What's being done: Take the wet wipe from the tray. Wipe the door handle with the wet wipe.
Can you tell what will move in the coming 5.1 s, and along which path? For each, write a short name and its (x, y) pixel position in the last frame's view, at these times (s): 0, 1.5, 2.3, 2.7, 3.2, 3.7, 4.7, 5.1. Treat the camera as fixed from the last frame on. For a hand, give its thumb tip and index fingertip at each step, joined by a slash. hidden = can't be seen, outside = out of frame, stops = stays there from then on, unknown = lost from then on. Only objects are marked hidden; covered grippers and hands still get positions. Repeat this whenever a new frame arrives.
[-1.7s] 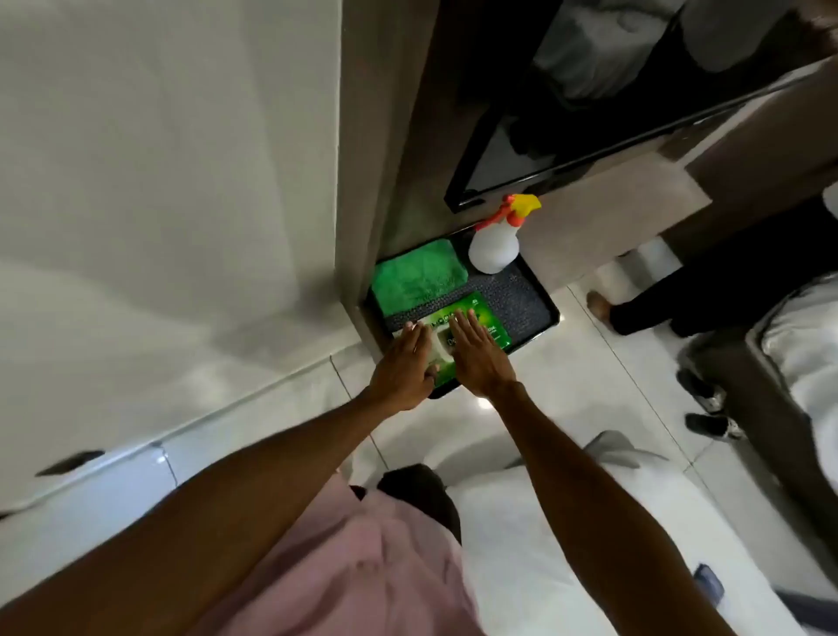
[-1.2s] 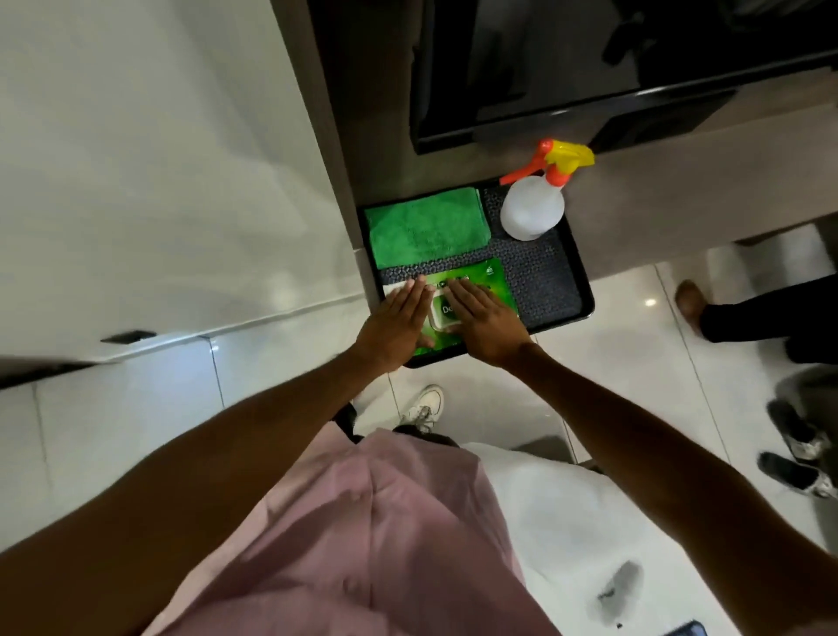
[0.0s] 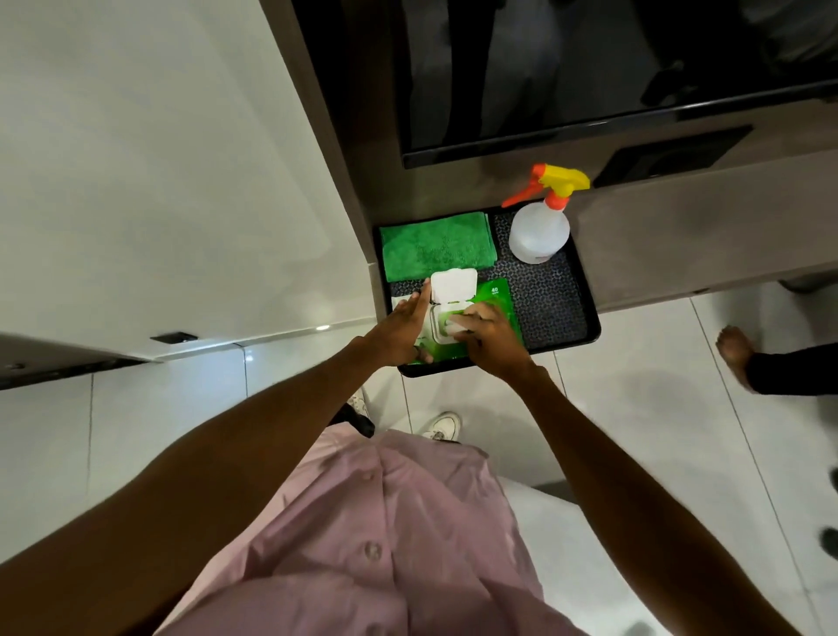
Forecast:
white wet wipe: (453, 327) (437, 282) outside outside outside outside outside outside
left hand: (434, 363)/(419, 282) (408, 344)/(420, 307) outside outside outside outside outside outside
right hand: (455, 328)/(456, 325) (451, 279)/(446, 273) outside outside outside outside outside outside

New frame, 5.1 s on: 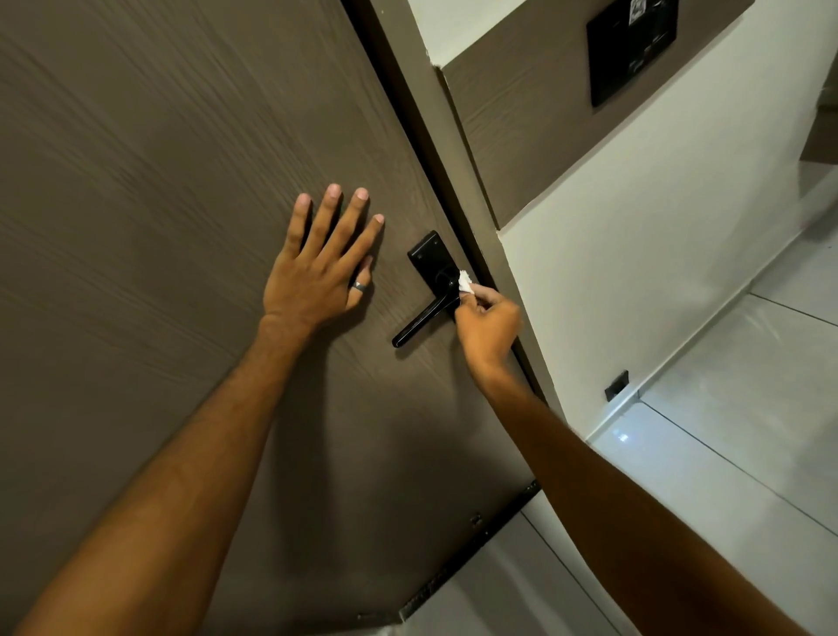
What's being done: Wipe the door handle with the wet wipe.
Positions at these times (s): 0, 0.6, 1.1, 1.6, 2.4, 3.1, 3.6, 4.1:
white wet wipe: (465, 282) (464, 292) (459, 307) (491, 300) (385, 373) (467, 302) (452, 294) (449, 287)
right hand: (466, 298)/(468, 286) (464, 296)/(465, 287) (463, 304)/(463, 304) (494, 302)/(494, 295) (407, 364)/(390, 359) (479, 313)/(469, 296) (465, 290)/(461, 279) (457, 294)/(457, 281)

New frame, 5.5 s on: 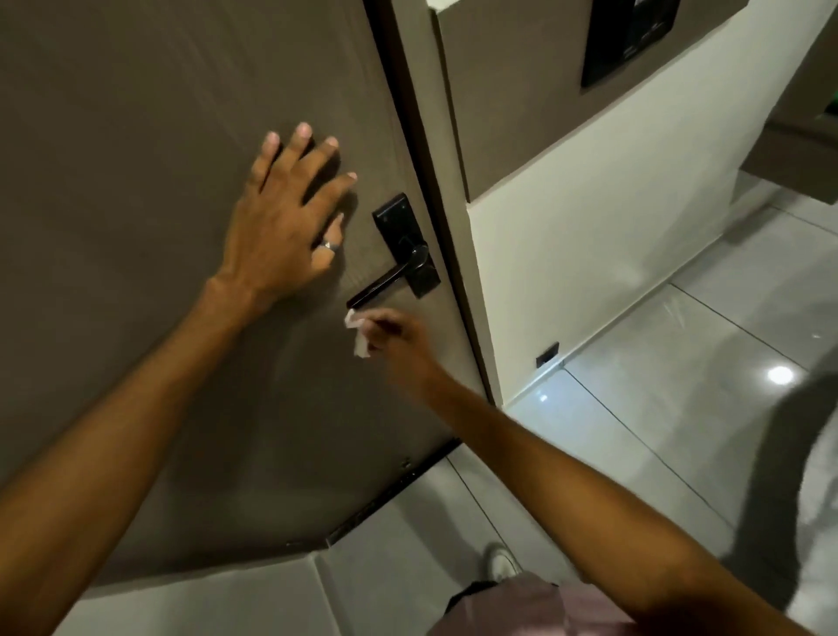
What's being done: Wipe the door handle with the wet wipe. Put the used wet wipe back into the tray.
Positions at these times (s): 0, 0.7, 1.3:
white wet wipe: (357, 332) outside outside
left hand: (338, 216)/(340, 167) outside outside
right hand: (366, 325)/(355, 326) outside outside

